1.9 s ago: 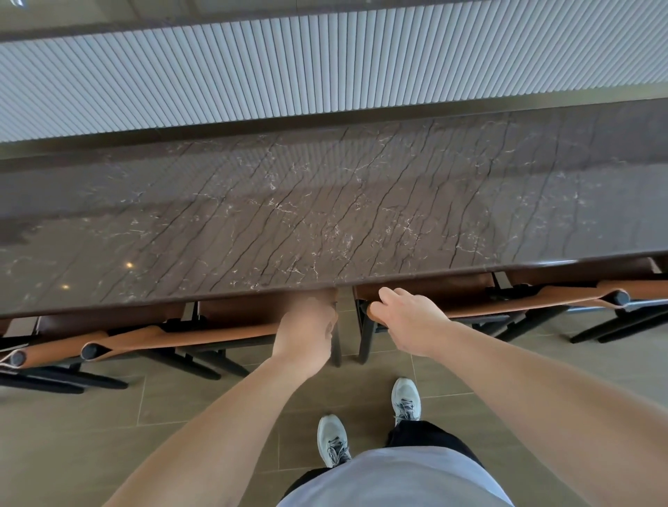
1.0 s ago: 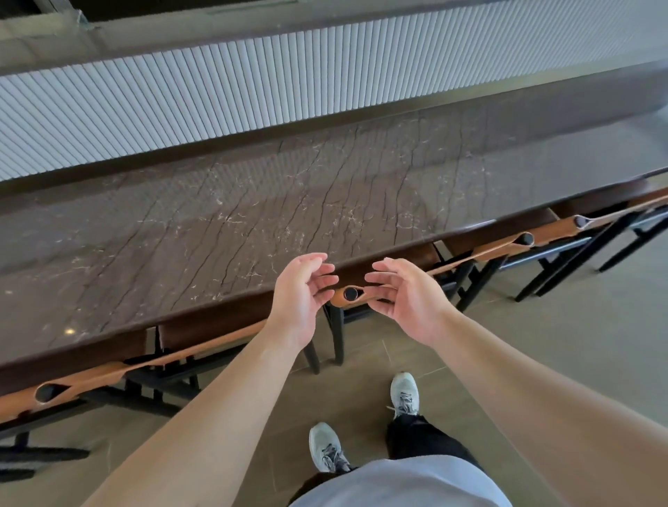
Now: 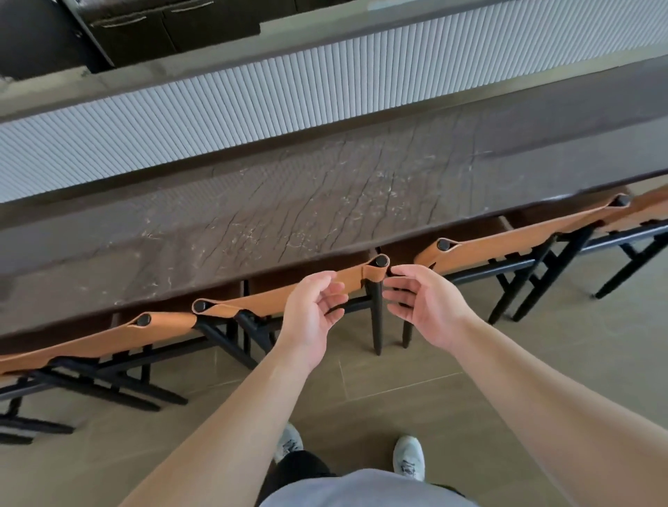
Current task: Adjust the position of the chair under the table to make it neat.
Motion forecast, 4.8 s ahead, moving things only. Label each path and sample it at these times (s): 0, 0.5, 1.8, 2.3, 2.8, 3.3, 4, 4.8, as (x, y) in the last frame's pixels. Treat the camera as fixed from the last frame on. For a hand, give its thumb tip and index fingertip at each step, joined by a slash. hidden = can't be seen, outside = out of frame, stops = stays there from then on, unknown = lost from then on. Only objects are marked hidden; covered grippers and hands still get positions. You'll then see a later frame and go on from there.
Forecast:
tan leather bar chair: (280, 298) (280, 298) (286, 292) (287, 293) (285, 292) (294, 285) (239, 329) (239, 329)
tan leather bar chair: (527, 237) (527, 237) (524, 231) (525, 229) (523, 228) (526, 226) (514, 231) (514, 231)
left hand: (331, 279)/(340, 274) (368, 267)/(378, 264) (388, 266)/(387, 252) (383, 263)/(384, 255) (384, 264)/(385, 254) (403, 243)/(400, 238) (459, 192)/(463, 191) (515, 192)/(524, 190)
right hand: (398, 270)/(388, 270) (441, 268)/(431, 268) (446, 250)/(438, 244) (443, 248)/(433, 244) (441, 246)/(433, 243) (435, 246)/(428, 239) (516, 187)/(510, 191) (589, 187)/(579, 188)

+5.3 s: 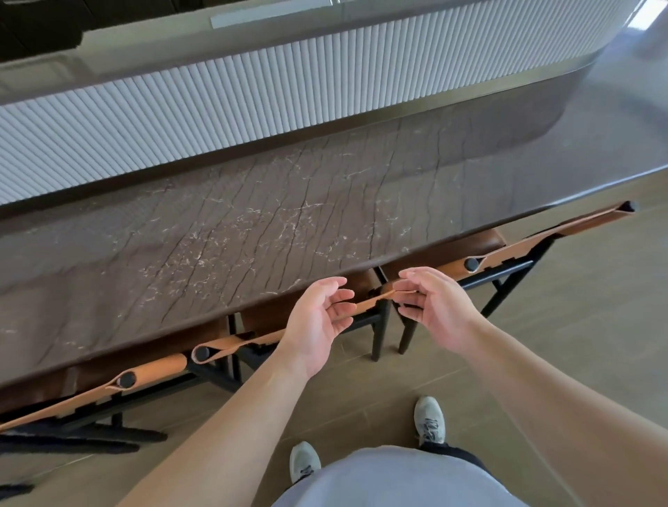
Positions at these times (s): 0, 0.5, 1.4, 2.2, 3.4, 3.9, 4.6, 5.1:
tan leather bar chair: (273, 335) (273, 335) (291, 329) (283, 335) (285, 323) (285, 323) (285, 323) hidden
tan leather bar chair: (532, 243) (532, 243) (539, 234) (540, 234) (553, 238) stops
left hand: (334, 286)/(348, 282) (418, 256)/(420, 254) (415, 286)/(412, 272) (414, 287)/(410, 276) (457, 231)/(459, 225) (572, 205)/(575, 192) outside outside
right hand: (407, 276)/(399, 274) (489, 249)/(488, 246) (472, 273)/(451, 261) (469, 269)/(454, 262) (508, 226)/(499, 229) (637, 197)/(628, 198) outside outside

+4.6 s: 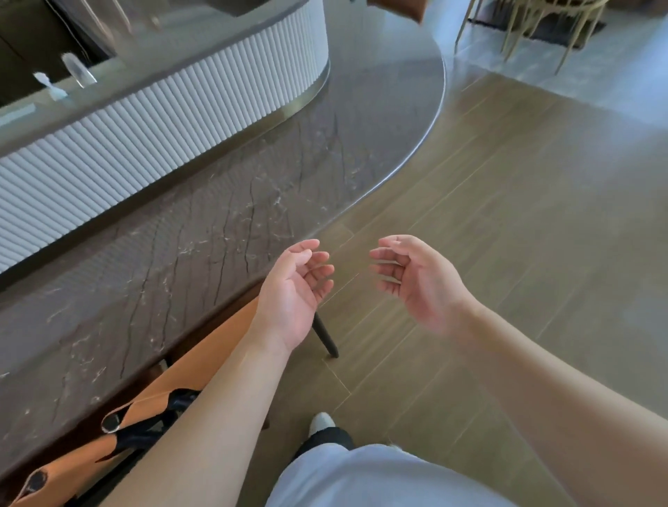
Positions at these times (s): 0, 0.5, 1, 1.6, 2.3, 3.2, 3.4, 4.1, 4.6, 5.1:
left hand: (308, 257)/(319, 244) (372, 169)/(381, 158) (405, 88)/(416, 79) (510, 50)/(523, 39) (562, 11)/(573, 2) outside outside outside outside outside
right hand: (391, 246)/(379, 244) (448, 164)/(439, 163) (466, 92)/(460, 94) (569, 51)/(558, 55) (621, 12)/(612, 13) outside outside outside outside outside

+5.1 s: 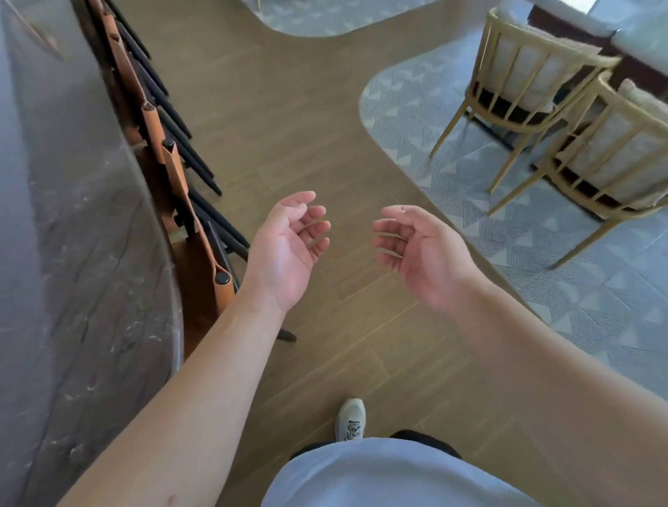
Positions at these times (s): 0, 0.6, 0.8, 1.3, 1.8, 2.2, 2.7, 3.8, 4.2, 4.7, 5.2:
left hand: (301, 211)/(314, 195) (294, 122)/(299, 109) (310, 83)/(311, 76) (260, 70)/(257, 74) (122, 32)/(125, 41) (101, 58)/(99, 49) (91, 71)/(83, 61) (145, 118)/(136, 119) (173, 148)/(162, 151) (176, 153)/(165, 151) (171, 153)/(158, 154)
right hand: (392, 214)/(385, 213) (369, 107)/(363, 106) (372, 65)/(365, 66) (310, 55)/(302, 57) (206, 2)/(200, 11) (134, 4)/(129, 10) (92, 42)/(85, 45) (142, 104)/(132, 111) (160, 112)/(152, 122) (155, 114)/(149, 133) (151, 112)/(150, 125)

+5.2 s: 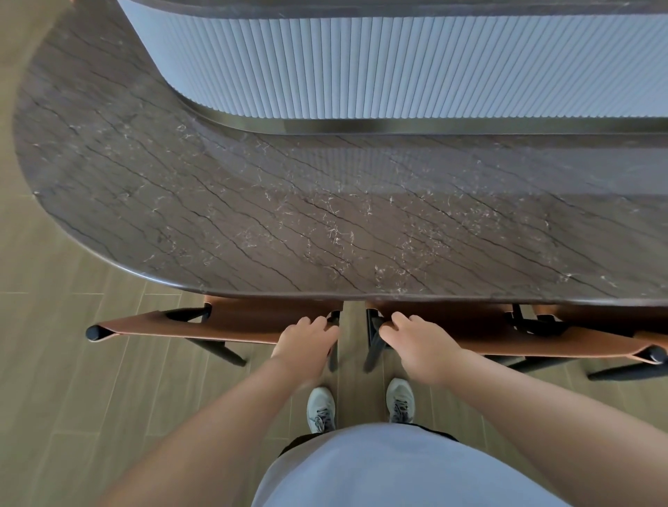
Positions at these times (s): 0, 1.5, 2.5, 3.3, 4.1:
tan leather bar chair: (522, 343) (521, 344) (500, 350) stops
left hand: (323, 346)/(331, 329) (340, 351)/(344, 335) (444, 273)/(451, 268) (525, 342)/(530, 330) outside
right hand: (412, 347)/(392, 337) (405, 348)/(397, 340) (517, 285)/(498, 283) (634, 369)/(606, 352) outside

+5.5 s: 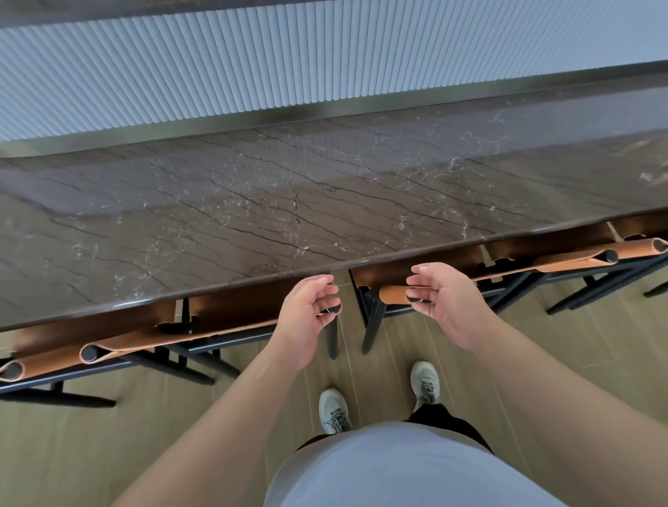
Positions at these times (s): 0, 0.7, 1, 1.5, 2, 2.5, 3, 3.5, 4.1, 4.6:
tan leather bar chair: (204, 332) (219, 329) (219, 327) (220, 323) (223, 318) (232, 317) (251, 312) (277, 309) stops
tan leather bar chair: (506, 272) (508, 270) (513, 266) (509, 263) (510, 260) (517, 254) (536, 249) (607, 231) stops
left hand: (324, 285)/(331, 278) (335, 310)/(337, 296) (331, 308)/(337, 291) (333, 308)/(336, 300) (335, 305)/(336, 299) (340, 305)/(341, 299) (365, 291)/(357, 281) (426, 232)/(428, 225) (474, 219)/(475, 210) (497, 213)/(500, 205)
right hand: (420, 272)/(412, 271) (413, 304)/(404, 289) (416, 299)/(402, 291) (410, 297)/(399, 291) (408, 298)/(395, 291) (407, 298)/(397, 289) (404, 296)/(401, 288) (472, 230)/(467, 230) (541, 209)/(529, 205) (566, 209)/(555, 200)

